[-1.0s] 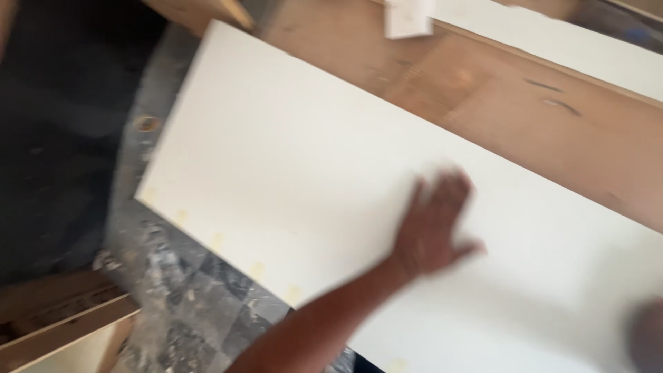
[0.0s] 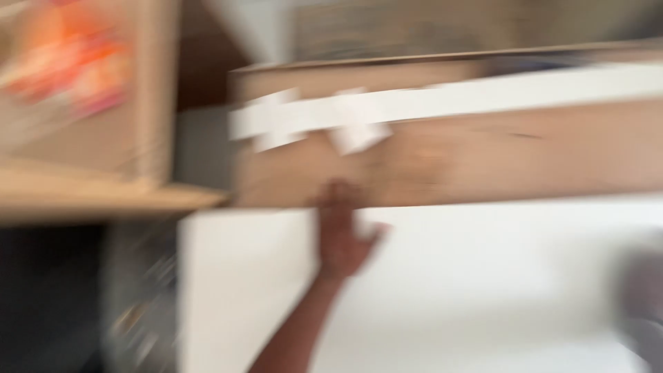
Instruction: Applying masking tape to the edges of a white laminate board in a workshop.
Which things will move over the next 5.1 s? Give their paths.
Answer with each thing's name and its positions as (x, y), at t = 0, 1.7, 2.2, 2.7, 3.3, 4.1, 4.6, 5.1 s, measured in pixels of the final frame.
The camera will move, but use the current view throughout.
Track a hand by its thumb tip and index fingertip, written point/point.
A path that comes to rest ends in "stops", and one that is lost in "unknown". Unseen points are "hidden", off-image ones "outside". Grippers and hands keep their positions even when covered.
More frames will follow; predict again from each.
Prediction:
large white laminate board: (487, 295) (597, 252) outside outside (415, 326) (343, 282) (368, 244) (384, 210)
roll of masking tape: hidden hidden hidden hidden hidden (340, 230) (398, 166) (332, 305)
left hand: (389, 229)/(359, 190) (543, 183)/(491, 172) outside/(562, 242) unknown

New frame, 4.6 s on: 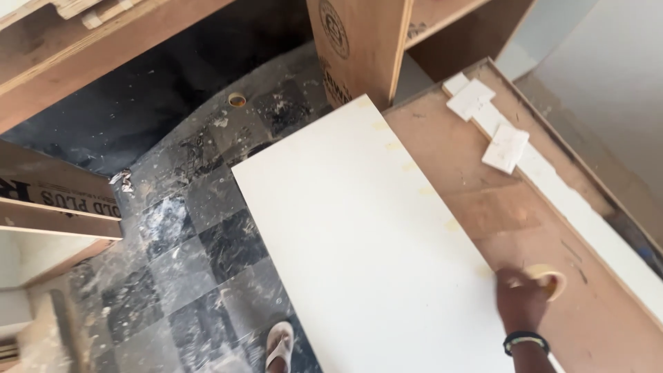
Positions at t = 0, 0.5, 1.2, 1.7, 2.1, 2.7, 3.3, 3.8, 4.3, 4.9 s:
large white laminate board: (399, 290) (424, 273) stops
roll of masking tape: (543, 282) (426, 307) (142, 368) (200, 241) (253, 182) (260, 174) (240, 215) (254, 204) (274, 211) (256, 237)
right hand: (504, 270)/(508, 272) outside outside/(198, 313) (222, 226)/(214, 229) (268, 182)/(271, 176) (275, 172)/(266, 168) (224, 209)/(268, 215) (272, 202)/(266, 198) (287, 207)/(280, 203) (248, 231)/(282, 233)

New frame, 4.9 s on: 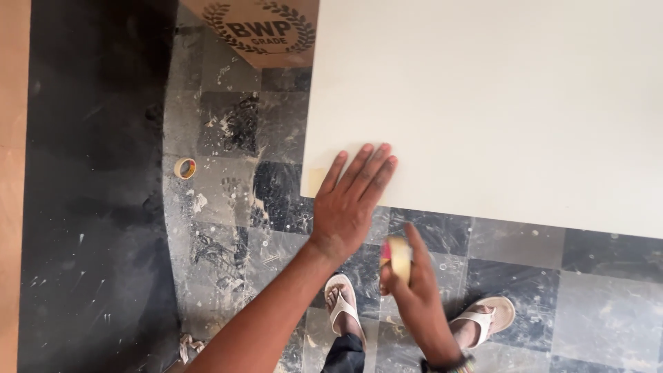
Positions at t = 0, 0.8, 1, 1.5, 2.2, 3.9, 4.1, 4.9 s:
roll of masking tape: (397, 263) (419, 226) (411, 230) (394, 240) (462, 286) (426, 264) hidden hidden
left hand: (375, 190)/(395, 159) (439, 187)/(421, 166) (433, 213)/(436, 174) (409, 194)/(420, 166) (475, 287)/(460, 239) (413, 231)/(425, 197) (404, 230)/(414, 200) unknown
right hand: (387, 269)/(405, 228) (430, 215)/(422, 192) (426, 204)/(415, 199) (415, 211)/(416, 230) (450, 312)/(465, 250) (437, 261)/(431, 249) (455, 277)/(456, 263) unknown

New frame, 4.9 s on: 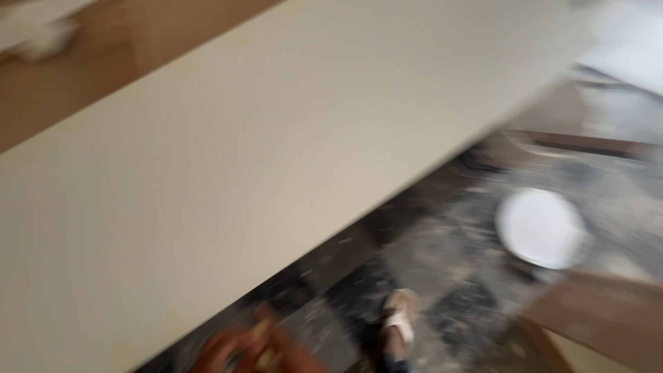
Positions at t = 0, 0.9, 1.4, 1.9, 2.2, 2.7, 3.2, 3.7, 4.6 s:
roll of masking tape: hidden hidden (240, 329) (245, 332) (260, 346) (271, 332) (260, 328) (265, 347) outside

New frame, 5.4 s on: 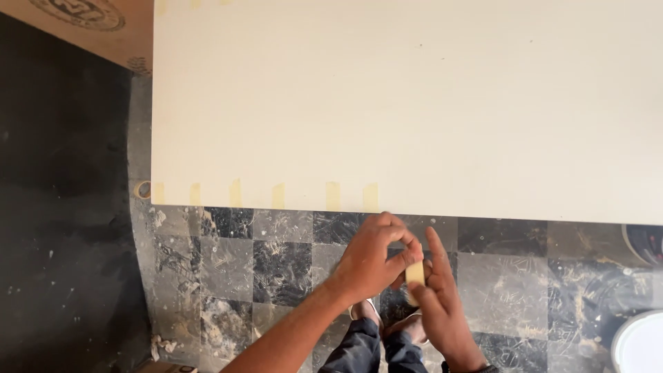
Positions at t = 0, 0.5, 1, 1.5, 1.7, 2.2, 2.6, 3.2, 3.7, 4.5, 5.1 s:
roll of masking tape: (414, 281) (425, 231) (413, 222) (401, 266) (408, 233) (426, 269) (423, 235) (421, 216) (402, 258) (451, 266) (442, 233)
left hand: (424, 258)/(414, 254) (438, 178)/(423, 170) (430, 201)/(436, 154) (367, 199)/(410, 170) (354, 217)/(383, 173) (439, 234)/(424, 231) (443, 168)/(415, 142) (430, 202)/(431, 159) (390, 205)/(414, 165) (466, 280)/(452, 269) (470, 183)/(440, 160)
right hand: (412, 288)/(429, 235) (433, 223)/(424, 205) (423, 205)/(412, 211) (417, 234)/(402, 213) (413, 223)/(412, 194) (423, 267)/(430, 218) (434, 221)/(419, 200) (428, 200)/(418, 210) (426, 233)/(415, 224) (449, 292)/(461, 237) (451, 219)/(439, 208)

